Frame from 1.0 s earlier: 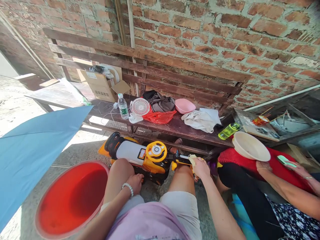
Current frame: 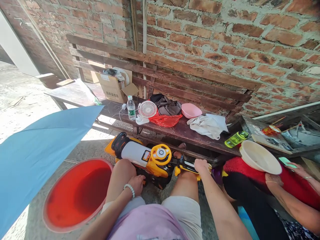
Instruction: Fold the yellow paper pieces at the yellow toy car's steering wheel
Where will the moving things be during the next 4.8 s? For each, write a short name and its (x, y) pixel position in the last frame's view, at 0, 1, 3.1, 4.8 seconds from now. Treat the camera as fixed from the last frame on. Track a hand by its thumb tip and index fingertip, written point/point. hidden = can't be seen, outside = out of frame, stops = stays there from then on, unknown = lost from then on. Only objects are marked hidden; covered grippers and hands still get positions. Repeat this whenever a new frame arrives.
pale yellow cloth: hidden (201, 172) (165, 171) (152, 168)
right hand: (196, 164)/(196, 164) (197, 177)/(197, 171) (165, 175)/(166, 167) (155, 174)/(153, 162)

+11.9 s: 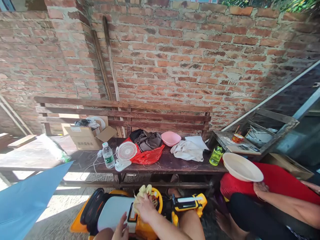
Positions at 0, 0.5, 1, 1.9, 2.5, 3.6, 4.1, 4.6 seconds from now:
pale yellow cloth: (143, 195) (161, 199) (148, 187) (178, 192) (197, 195) hidden (175, 199) hidden
left hand: (130, 228)/(129, 213) (140, 237)/(145, 212) (138, 235)/(146, 211) (144, 228)/(145, 209) (142, 237)/(147, 213) (151, 239)/(148, 213) (145, 239)/(148, 213) (141, 238)/(147, 212)
right hand: (141, 216)/(136, 212) (157, 210)/(154, 210) (147, 195)/(144, 194) unknown

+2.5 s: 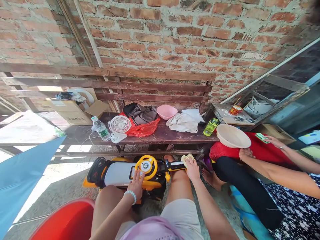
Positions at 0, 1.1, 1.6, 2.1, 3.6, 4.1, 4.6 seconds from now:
pale yellow cloth: (187, 159) hidden (167, 163) hidden (195, 152) (187, 158) (196, 159)
left hand: (139, 189)/(143, 173) (147, 189)/(144, 173) (142, 190)/(144, 173) (139, 189)/(143, 173) (143, 177)/(144, 167) stops

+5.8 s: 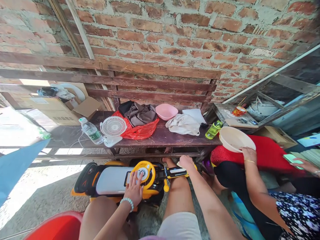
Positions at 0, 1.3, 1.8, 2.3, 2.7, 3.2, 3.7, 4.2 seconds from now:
pale yellow cloth: (180, 165) (174, 179) (182, 174) (175, 175) (177, 169) (187, 167) (173, 168) (185, 171)
right hand: (179, 164)/(179, 162) (168, 173)/(170, 172) (182, 165)/(181, 167) (177, 171)/(179, 167) (177, 173)/(173, 166) (189, 169)/(186, 168) (172, 174)/(168, 171) (187, 173)/(183, 169)

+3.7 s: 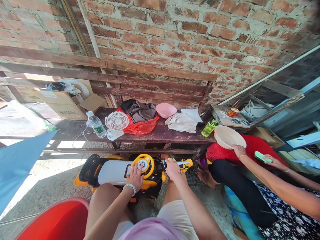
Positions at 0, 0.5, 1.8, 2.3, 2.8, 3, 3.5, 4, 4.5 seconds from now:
pale yellow cloth: (171, 161) (182, 164) (160, 162) (175, 164) (177, 160) (184, 160) (195, 160) (193, 174) (196, 172)
right hand: (170, 166)/(166, 164) (184, 165)/(180, 162) (161, 162)/(160, 160) (176, 162)/(174, 159) (177, 161)/(177, 162) (185, 160)/(185, 160) (196, 155)/(195, 156) (192, 168)/(191, 170) (197, 165)/(196, 165)

